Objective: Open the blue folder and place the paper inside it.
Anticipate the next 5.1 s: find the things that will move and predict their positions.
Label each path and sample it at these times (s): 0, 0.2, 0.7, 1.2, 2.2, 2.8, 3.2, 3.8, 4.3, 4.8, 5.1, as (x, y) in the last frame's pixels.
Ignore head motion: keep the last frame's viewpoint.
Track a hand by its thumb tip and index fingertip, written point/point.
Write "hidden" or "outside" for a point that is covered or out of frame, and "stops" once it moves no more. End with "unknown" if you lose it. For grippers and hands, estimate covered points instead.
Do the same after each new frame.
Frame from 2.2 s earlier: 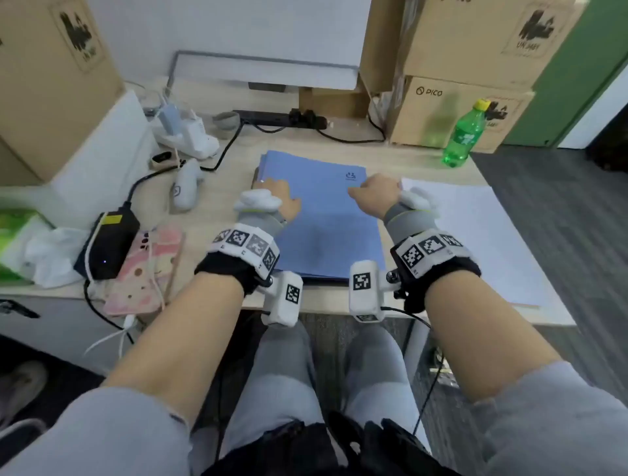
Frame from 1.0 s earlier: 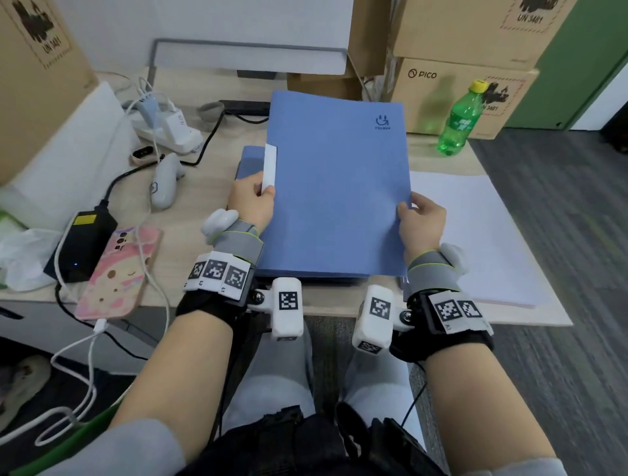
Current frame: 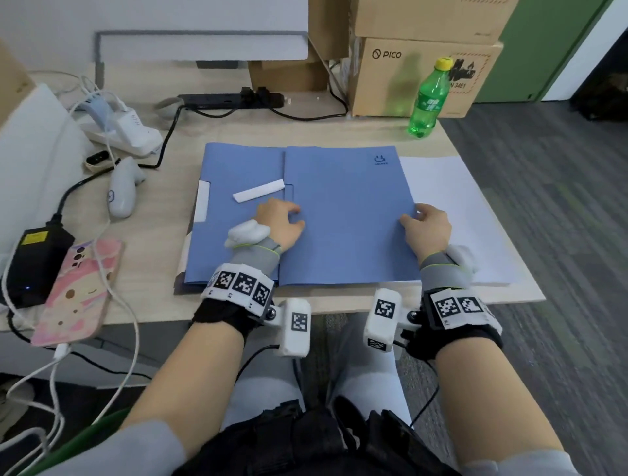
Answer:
blue folder: (348, 214) (347, 212) (344, 204) (328, 208) (301, 206) (293, 208) (249, 205) (234, 200) (220, 205) stops
sheaf of white paper: (456, 216) (456, 216) (456, 216) (456, 216) (456, 216) (456, 216) (456, 216) (456, 216) (456, 216) (442, 213) (440, 211)
left hand: (301, 221)/(299, 211) (303, 222)/(295, 214) (313, 228)/(298, 224) (315, 188)/(324, 188) (226, 242)/(228, 213) (299, 251)/(289, 229) (262, 241)/(247, 221) (308, 228)/(305, 209) (391, 227)/(387, 209) (419, 242)/(419, 225) (419, 242)/(421, 226)
right hand: (405, 219)/(400, 212) (398, 223)/(406, 216) (398, 197)/(397, 174) (321, 190)/(324, 159) (253, 230)/(252, 215) (381, 243)/(411, 218) (341, 225)/(366, 190) (385, 230)/(391, 209) (481, 239)/(499, 237) (483, 246)/(494, 234) (494, 248)/(495, 228)

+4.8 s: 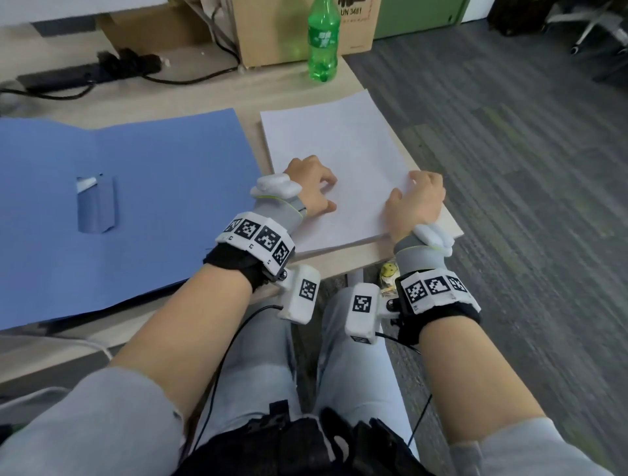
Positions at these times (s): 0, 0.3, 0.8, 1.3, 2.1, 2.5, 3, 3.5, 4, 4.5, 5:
blue folder: (103, 211) (103, 211) (103, 211) (103, 211) (103, 211) (103, 211) (120, 210) (115, 214) (123, 214) (124, 212) (103, 213)
sheaf of white paper: (339, 167) (334, 165) (329, 157) (225, 86) (55, 115) (76, 173) (140, 189) (123, 189) (120, 195) (129, 207) (57, 270)
left hand: (333, 202)/(333, 183) (333, 202)/(334, 184) (336, 204)/(338, 190) (242, 122)/(218, 113) (78, 153)/(97, 165) (69, 177)/(89, 180) (125, 213)/(100, 203) (108, 212)/(110, 206) (115, 214)/(112, 203) (117, 229)/(129, 215) outside
right hand: (400, 192)/(409, 177) (408, 192)/(407, 170) (388, 183)/(372, 184) (376, 121)/(355, 89) (223, 180)/(245, 173) (217, 171)/(223, 164) (231, 189)/(245, 188) (215, 186)/(224, 179) (189, 191)/(227, 179) (203, 203)/(212, 152) (100, 243)/(91, 217)

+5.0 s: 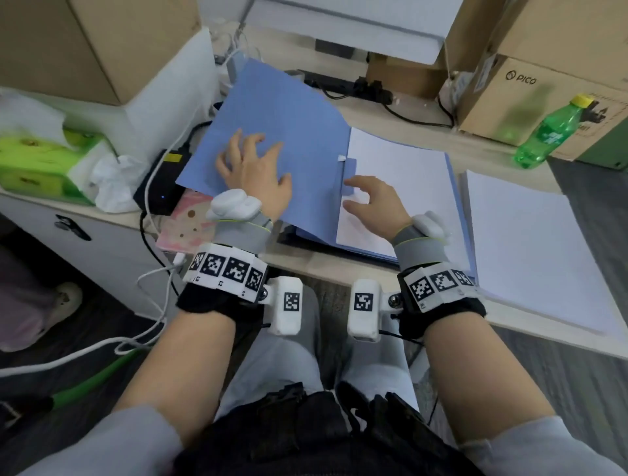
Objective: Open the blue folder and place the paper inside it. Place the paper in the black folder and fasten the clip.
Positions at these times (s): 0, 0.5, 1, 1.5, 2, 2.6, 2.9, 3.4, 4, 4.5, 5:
blue folder: (334, 182) (326, 189) (388, 171) (445, 201) (422, 199) (422, 175) (413, 174) (418, 169) (421, 169) (419, 171) (405, 191)
blue folder: hidden hidden (326, 138) (326, 138) (326, 138) (326, 138) (326, 138) (326, 138) (326, 138) (326, 138) (316, 182)
left hand: (282, 173)/(277, 140) (215, 153)/(192, 120) (400, 142)/(373, 70) (436, 232)/(425, 213) (370, 200)/(354, 174) (363, 183)/(358, 174) (356, 180)/(359, 170) (327, 131)/(324, 143) (344, 133)/(346, 148) (357, 114)/(360, 137) (329, 184)/(326, 177)
right hand: (347, 201)/(345, 182) (328, 198)/(324, 182) (409, 149)/(394, 143) (507, 212)/(497, 212) (452, 214)/(462, 213) (444, 195)/(447, 196) (434, 197)/(438, 187) (437, 194)/(442, 185) (437, 196)/(443, 187) (435, 200)/(440, 191) (428, 208)/(435, 199)

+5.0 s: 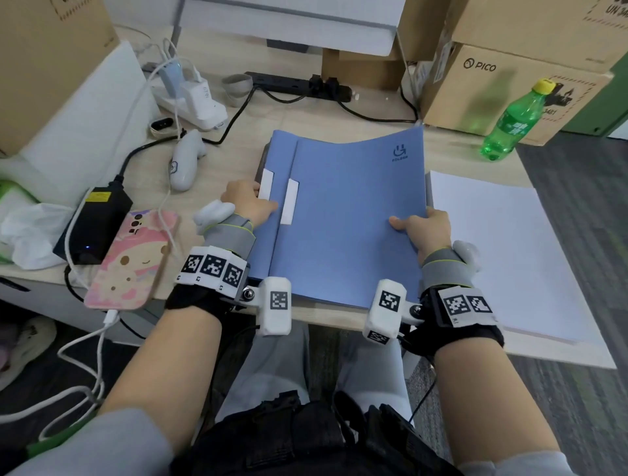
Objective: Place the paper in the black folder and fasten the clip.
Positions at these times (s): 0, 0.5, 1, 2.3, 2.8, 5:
blue folder: (351, 218) (354, 207) (353, 203) (267, 274) stops
blue folder: (275, 196) (277, 175) (284, 58) (386, 188) (392, 223) (333, 213)
left hand: (278, 208)/(275, 200) (271, 189)/(276, 186) (226, 94)/(223, 64) (293, 182)/(308, 164) (309, 202)/(309, 188) (191, 243)/(168, 201)
right hand: (387, 223)/(395, 211) (389, 221)/(397, 207) (391, 211)/(396, 196) (460, 216)/(477, 236) (465, 248)/(459, 251) (262, 257)/(261, 234)

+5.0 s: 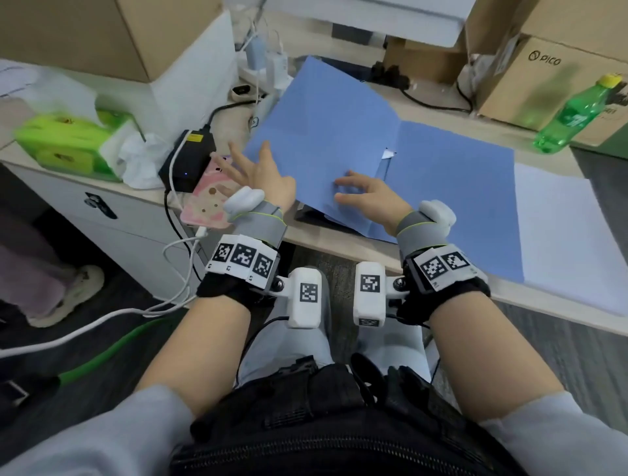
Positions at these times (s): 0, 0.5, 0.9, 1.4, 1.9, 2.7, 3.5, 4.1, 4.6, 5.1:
blue folder: (392, 177) (388, 177) (385, 176) (362, 168) (358, 170) (354, 166) stops
sheaf of white paper: (567, 236) (567, 236) (567, 236) (567, 236) (567, 236) (564, 222) (576, 206) (606, 176) (619, 89) (561, 109)
left hand: (275, 178)/(259, 141) (351, 197)/(345, 181) (427, 215)/(418, 195) (479, 219)/(476, 192) (513, 234)/(515, 217) (511, 237)/(516, 217) (514, 237)/(520, 217) (518, 244)/(512, 204) (496, 116)/(494, 116) (431, 142)/(444, 143)
right hand: (335, 197)/(332, 180) (428, 193)/(423, 181) (492, 229)/(510, 216) (531, 229)/(551, 213) (592, 265)/(611, 268) (589, 266)/(604, 267) (589, 258)/(580, 246) outside outside (511, 193)/(526, 187)

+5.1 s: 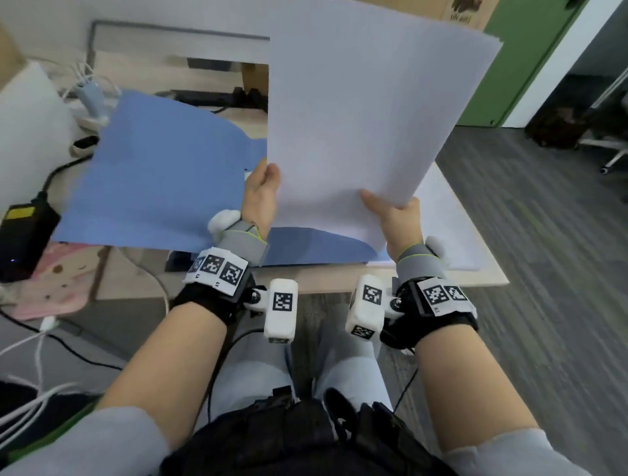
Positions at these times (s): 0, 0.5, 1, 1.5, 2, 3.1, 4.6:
blue folder: (216, 186) (218, 185) (236, 201) (242, 202) (245, 204) (250, 196) (319, 182)
sheaf of white paper: (358, 123) (323, 171) (312, 183) (308, 191) (304, 193) stops
left hand: (277, 166)/(284, 166) (260, 188)/(257, 170) (261, 197)/(253, 181) (259, 202)/(257, 192) (262, 207)/(259, 194) (155, 190)/(154, 173) (320, 211)/(312, 208)
right hand: (358, 196)/(368, 188) (352, 193)/(362, 188) (342, 205)/(354, 205) (334, 204)/(347, 206) (330, 207)/(351, 208) (264, 212)/(255, 199) (382, 187)/(376, 181)

